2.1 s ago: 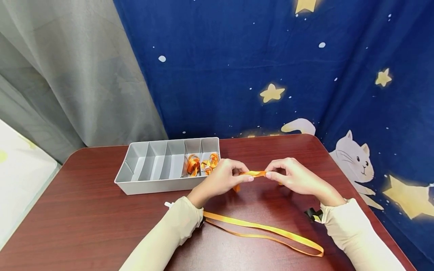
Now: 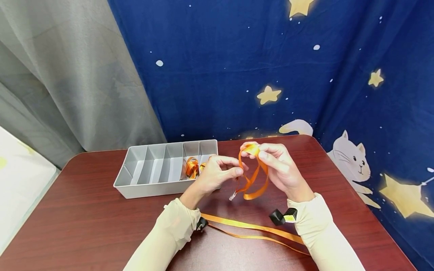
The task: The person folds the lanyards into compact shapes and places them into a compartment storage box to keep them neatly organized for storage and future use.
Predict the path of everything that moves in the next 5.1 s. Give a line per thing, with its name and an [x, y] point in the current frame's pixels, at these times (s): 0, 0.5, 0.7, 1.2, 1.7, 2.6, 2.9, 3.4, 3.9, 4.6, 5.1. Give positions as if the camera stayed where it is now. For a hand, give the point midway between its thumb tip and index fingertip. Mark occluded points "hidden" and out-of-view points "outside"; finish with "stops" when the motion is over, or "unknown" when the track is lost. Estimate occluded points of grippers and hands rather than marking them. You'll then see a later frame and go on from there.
orange lanyard: [252, 169] [250, 169] [248, 170] [249, 175] [249, 180] [245, 176] [246, 179] [246, 180] [244, 176] [241, 169] [244, 169]
left hand: [242, 170] [247, 173] [248, 176] [252, 181] [254, 187] [246, 177] [250, 183] [252, 188] [245, 185] [237, 176] [237, 175]
right hand: [252, 155] [247, 154] [244, 156] [241, 159] [237, 163] [238, 163] [237, 165] [239, 165] [244, 160] [253, 147] [255, 146]

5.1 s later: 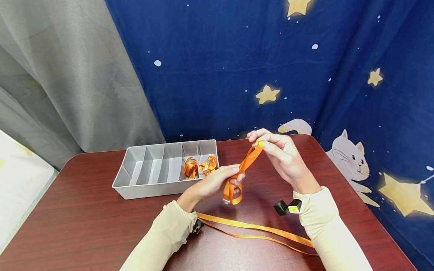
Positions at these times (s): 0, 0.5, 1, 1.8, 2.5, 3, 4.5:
orange lanyard: [243, 169] [245, 167] [247, 168] [237, 164] [227, 162] [225, 162] [229, 167]
left hand: [236, 175] [238, 183] [241, 184] [233, 168] [220, 154] [220, 147] [232, 158]
right hand: [254, 146] [256, 144] [252, 148] [244, 164] [232, 168] [227, 161] [223, 180]

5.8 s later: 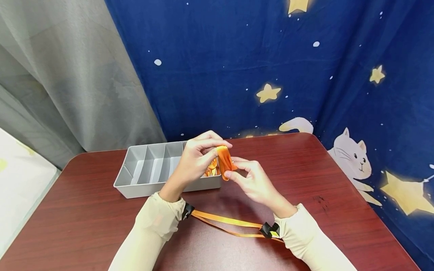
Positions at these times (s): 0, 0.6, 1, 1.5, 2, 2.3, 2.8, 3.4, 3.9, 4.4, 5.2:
orange lanyard: [225, 162] [226, 161] [226, 160] [224, 160] [228, 161] [229, 159] [228, 159] [231, 167] [237, 163] [238, 155] [236, 154]
left hand: [224, 149] [224, 148] [222, 146] [219, 144] [219, 148] [222, 147] [218, 145] [223, 153] [226, 155] [226, 157] [226, 160]
right hand: [218, 172] [219, 171] [219, 164] [218, 172] [221, 172] [224, 170] [222, 169] [222, 182] [227, 173] [229, 160] [228, 157]

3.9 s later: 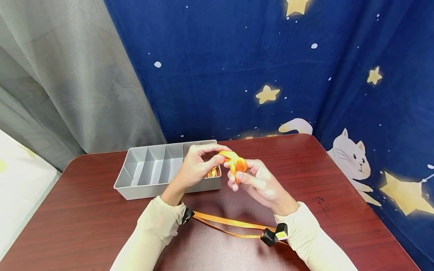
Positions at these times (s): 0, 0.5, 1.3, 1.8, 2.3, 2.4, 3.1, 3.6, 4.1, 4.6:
orange lanyard: [236, 163] [238, 156] [236, 155] [233, 156] [230, 157] [230, 156] [229, 158] [224, 161] [224, 158] [222, 158]
left hand: [226, 156] [225, 157] [225, 161] [225, 163] stops
right hand: [227, 173] [228, 161] [228, 157] [225, 159] [227, 163] [226, 164] [225, 167] [225, 168] [225, 164] [224, 164]

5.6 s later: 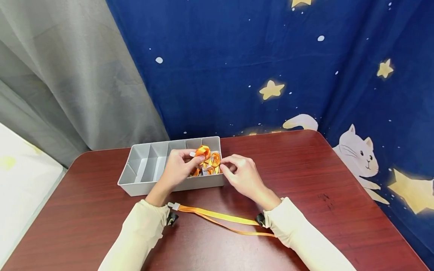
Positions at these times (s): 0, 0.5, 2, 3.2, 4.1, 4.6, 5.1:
orange lanyard: [203, 153] [182, 144] [180, 158] [181, 161] [172, 163] stops
left hand: [201, 158] [180, 149] [171, 161] [174, 159] [196, 162] [232, 198] [239, 232]
right hand: [217, 165] [212, 167] [212, 168] [212, 168] [218, 167] [230, 161] [233, 171]

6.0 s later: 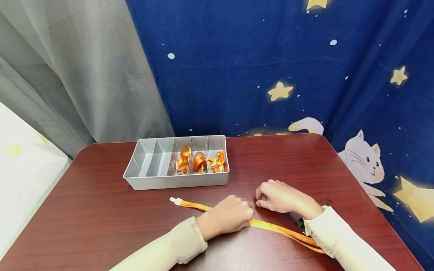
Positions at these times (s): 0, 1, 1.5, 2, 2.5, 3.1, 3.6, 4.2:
orange lanyard: [251, 222] [250, 202] [248, 194] [245, 178] [242, 171] [238, 167] [238, 174] [231, 175]
left hand: [244, 222] [237, 202] [236, 192] [234, 172] [231, 160] [223, 151] [229, 144] [233, 142]
right hand: [255, 205] [259, 218] [254, 211] [249, 197] [244, 200] [240, 192] [233, 171] [224, 169]

